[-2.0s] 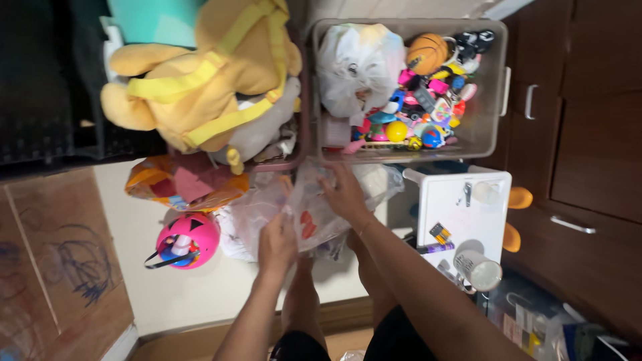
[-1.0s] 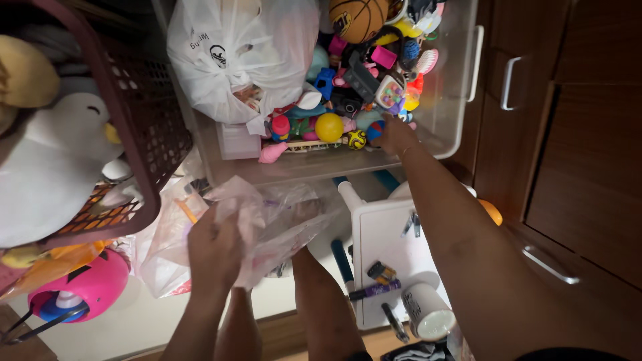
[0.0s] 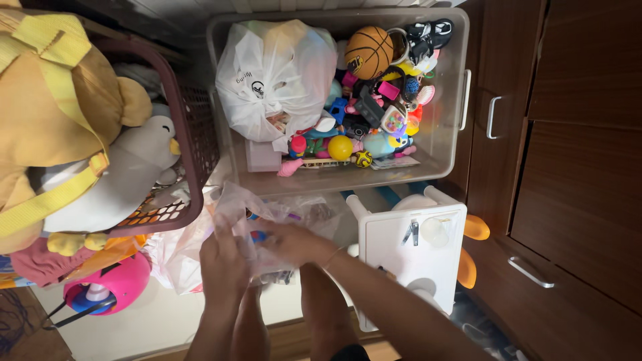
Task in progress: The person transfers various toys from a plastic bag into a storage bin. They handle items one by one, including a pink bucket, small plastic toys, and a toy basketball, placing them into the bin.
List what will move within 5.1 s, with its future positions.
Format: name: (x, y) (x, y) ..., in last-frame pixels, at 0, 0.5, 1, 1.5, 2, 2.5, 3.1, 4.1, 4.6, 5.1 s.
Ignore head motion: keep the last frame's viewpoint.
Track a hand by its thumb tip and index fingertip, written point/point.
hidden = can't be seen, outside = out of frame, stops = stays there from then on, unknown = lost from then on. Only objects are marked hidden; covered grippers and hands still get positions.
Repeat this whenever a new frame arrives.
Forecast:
translucent plastic bag with red print: (276, 226) (278, 227) (289, 224) (289, 220) (283, 219) (273, 226) (268, 230) (256, 244) (250, 250) (263, 239)
white square toy with colorful beads: (394, 120) (394, 120) (394, 120) (386, 110) (392, 121) (311, 217) hidden hidden hidden hidden
blue and black toy truck: (358, 113) (358, 113) (358, 113) (358, 113) (358, 113) (358, 113) (348, 108) (319, 214) (255, 244) hidden
left hand: (219, 219)/(245, 226) (224, 215)/(246, 214) (243, 212)/(263, 210) (246, 207)/(261, 202) (237, 207)/(255, 205) (230, 214)/(243, 212) (211, 223)/(237, 216) (206, 234)/(224, 227) (189, 261)/(205, 263) (212, 242)/(233, 230)
right hand: (264, 246)/(260, 227) (371, 144)/(373, 144) (378, 139)/(383, 142) (378, 117)/(415, 98) (388, 128)/(399, 120) (313, 223)/(307, 207) (341, 128)/(357, 109) (340, 195)/(338, 199) (248, 236)/(254, 237) (284, 199)/(291, 203)

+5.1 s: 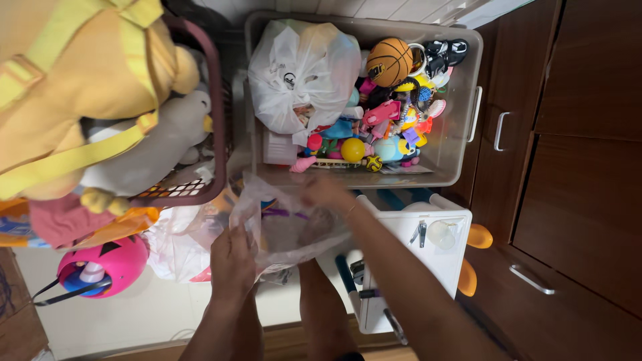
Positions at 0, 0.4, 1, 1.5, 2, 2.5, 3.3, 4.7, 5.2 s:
translucent plastic bag with red print: (286, 226) (288, 215) (290, 212) (272, 214) (253, 231) (269, 226) (283, 223) (261, 244) (266, 238)
pink toy car: (381, 113) (381, 113) (384, 112) (381, 120) (243, 238) hidden hidden hidden hidden
small white bottle with blue logo: (352, 112) (352, 112) (352, 112) (352, 112) (352, 112) (352, 112) hidden (258, 172) (259, 175)
left hand: (236, 224)/(256, 215) (242, 214)/(259, 206) (234, 199)/(253, 191) (216, 208)/(237, 199) (195, 227)/(216, 214) (219, 226)/(230, 247) (244, 219)/(256, 205) (209, 241)/(227, 239) (214, 241)/(227, 259)
right hand: (300, 193)/(306, 198) (371, 133)/(370, 126) (370, 138)/(370, 128) (385, 142)/(384, 126) (282, 265)/(269, 254) (346, 148)/(356, 131) (342, 148)/(346, 133) (268, 192)/(249, 174) (306, 168)/(304, 149)

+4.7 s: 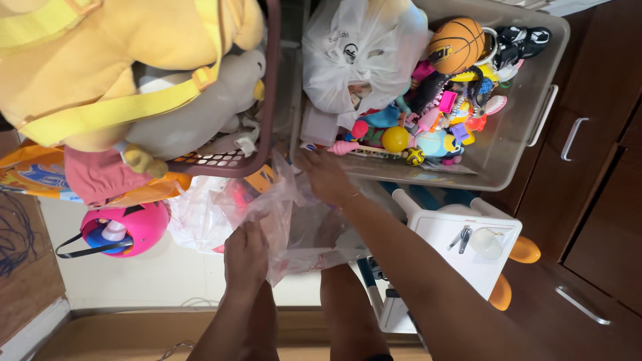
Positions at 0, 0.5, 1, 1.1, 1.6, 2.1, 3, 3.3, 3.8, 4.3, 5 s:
translucent plastic bag with red print: (306, 229) (313, 222) (322, 222) (327, 221) (336, 218) (284, 224) (322, 237) (340, 220) (351, 211) (353, 209) (325, 222)
blue rattle toy with red ends: (358, 130) (358, 130) (356, 139) (365, 142) (387, 163) (334, 218) hidden hidden hidden hidden hidden
small purple block: (458, 131) (458, 131) (458, 131) (458, 131) (458, 131) (458, 131) (458, 131) (458, 131) (456, 131) (437, 141) (403, 159)
small yellow toy piece: (468, 138) (468, 138) (468, 138) (468, 138) (468, 138) (468, 138) (468, 138) (468, 138) (460, 138) (452, 137) (421, 158)
left hand: (253, 217)/(270, 218) (258, 217)/(268, 239) (267, 214)/(279, 231) (273, 211)/(281, 233) (276, 208)/(283, 228) (225, 228)/(247, 219) (254, 224)/(263, 241) (296, 198)/(301, 216) (314, 177)/(323, 179) (313, 159)/(324, 181) (286, 200)/(293, 210)
right hand: (314, 173)/(297, 151) (353, 154)/(355, 133) (364, 141)/(364, 133) (383, 142)/(385, 133) (420, 153)/(408, 152) (368, 194)/(359, 196) (306, 220)/(306, 219) (430, 152)/(431, 152) (448, 134)/(459, 128) (438, 141)/(447, 131) (410, 160)/(417, 159)

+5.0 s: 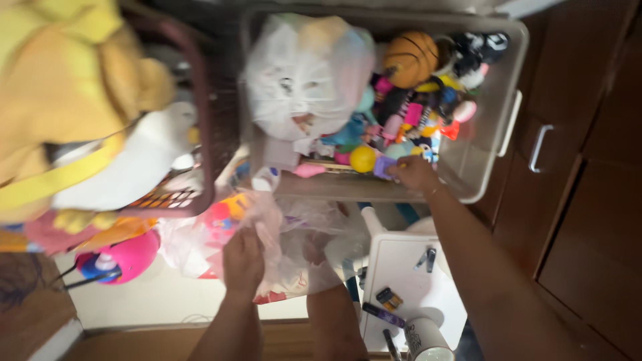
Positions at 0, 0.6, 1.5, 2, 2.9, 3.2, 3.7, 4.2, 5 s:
translucent plastic bag with red print: (293, 246) (237, 280) (208, 272) (240, 268) (313, 240) (311, 236) (313, 230) (308, 229) (228, 272)
small purple block: (384, 167) hidden hidden hidden (309, 153) stops
small yellow toy piece: (401, 166) (241, 240) hidden hidden hidden hidden hidden hidden hidden
orange and yellow toy gun: (441, 128) (441, 128) (441, 128) (441, 128) (441, 128) (435, 122) (439, 128) (441, 132) (222, 269)
left hand: (249, 226)/(260, 234) (176, 299)/(189, 293) (154, 314)/(170, 309) (177, 277)/(197, 280) (270, 198)/(284, 193) (265, 190)/(281, 187) (258, 197)/(273, 192) (241, 202)/(259, 195) (119, 283)/(164, 265)
right hand: (388, 169)/(398, 167) (241, 218)/(243, 223) (109, 262)/(113, 246) (285, 214)/(287, 213) (416, 145)/(431, 131) (432, 124)/(451, 117) (438, 131)/(453, 120) (441, 138)/(454, 140) (235, 285)/(245, 270)

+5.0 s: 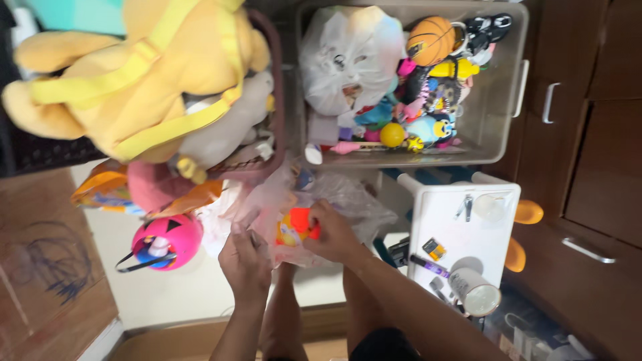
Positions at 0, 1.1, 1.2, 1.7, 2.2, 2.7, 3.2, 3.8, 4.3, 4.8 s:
translucent plastic bag with red print: (316, 216) (257, 262) (252, 264) (256, 275) (219, 295) (283, 237) (346, 180) (356, 160) (355, 147) (339, 146)
pair of small black and white shoes: (487, 31) (487, 31) (487, 31) (487, 31) (487, 31) (487, 31) (487, 31) (491, 20) (475, 37) (264, 20)
left hand: (235, 224)/(260, 215) (131, 297)/(166, 283) (108, 310)/(149, 289) (97, 327)/(137, 307) (103, 339)/(145, 328) (174, 265)/(181, 244) (296, 194)/(267, 170) (310, 164)/(287, 140) (316, 157)/(295, 136) (297, 147)/(275, 122)
right hand: (309, 239)/(318, 224) (281, 246)/(277, 237) (311, 230)/(312, 224) (351, 215)/(347, 214) (286, 258)/(283, 255) (384, 195)/(390, 201) (435, 125)/(439, 125) (486, 45)/(494, 16) (462, 58)/(493, 34) (278, 45)/outside

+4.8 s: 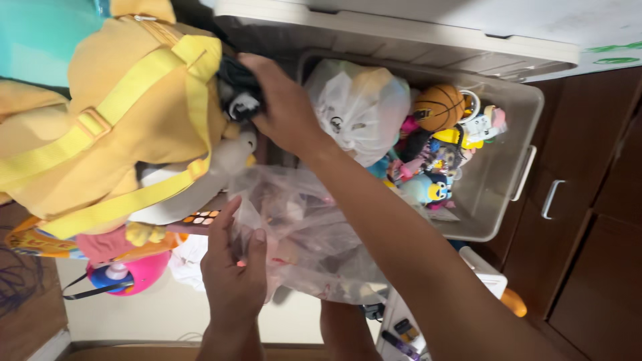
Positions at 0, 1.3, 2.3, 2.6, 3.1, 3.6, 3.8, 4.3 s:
translucent plastic bag with red print: (306, 241) (364, 225) (351, 238) (325, 263) (329, 332) outside outside outside
pair of small black and white shoes: (241, 90) (262, 107) stops
small clear packet with barcode label: (478, 126) (484, 115) (515, 198) (460, 237) outside outside outside outside
left hand: (258, 236)/(237, 204) (344, 227)/(331, 197) (316, 250)/(309, 216) (293, 282)/(268, 244) (246, 332)/(279, 334) (248, 354)/(276, 360) (237, 356)/outside outside
right hand: (258, 112)/(249, 63) (486, 120)/(484, 118) (588, 191)/(465, 134) (494, 245)/(407, 153) (309, 273)/(266, 231) outside (307, 354)/(305, 345) outside/(292, 354)

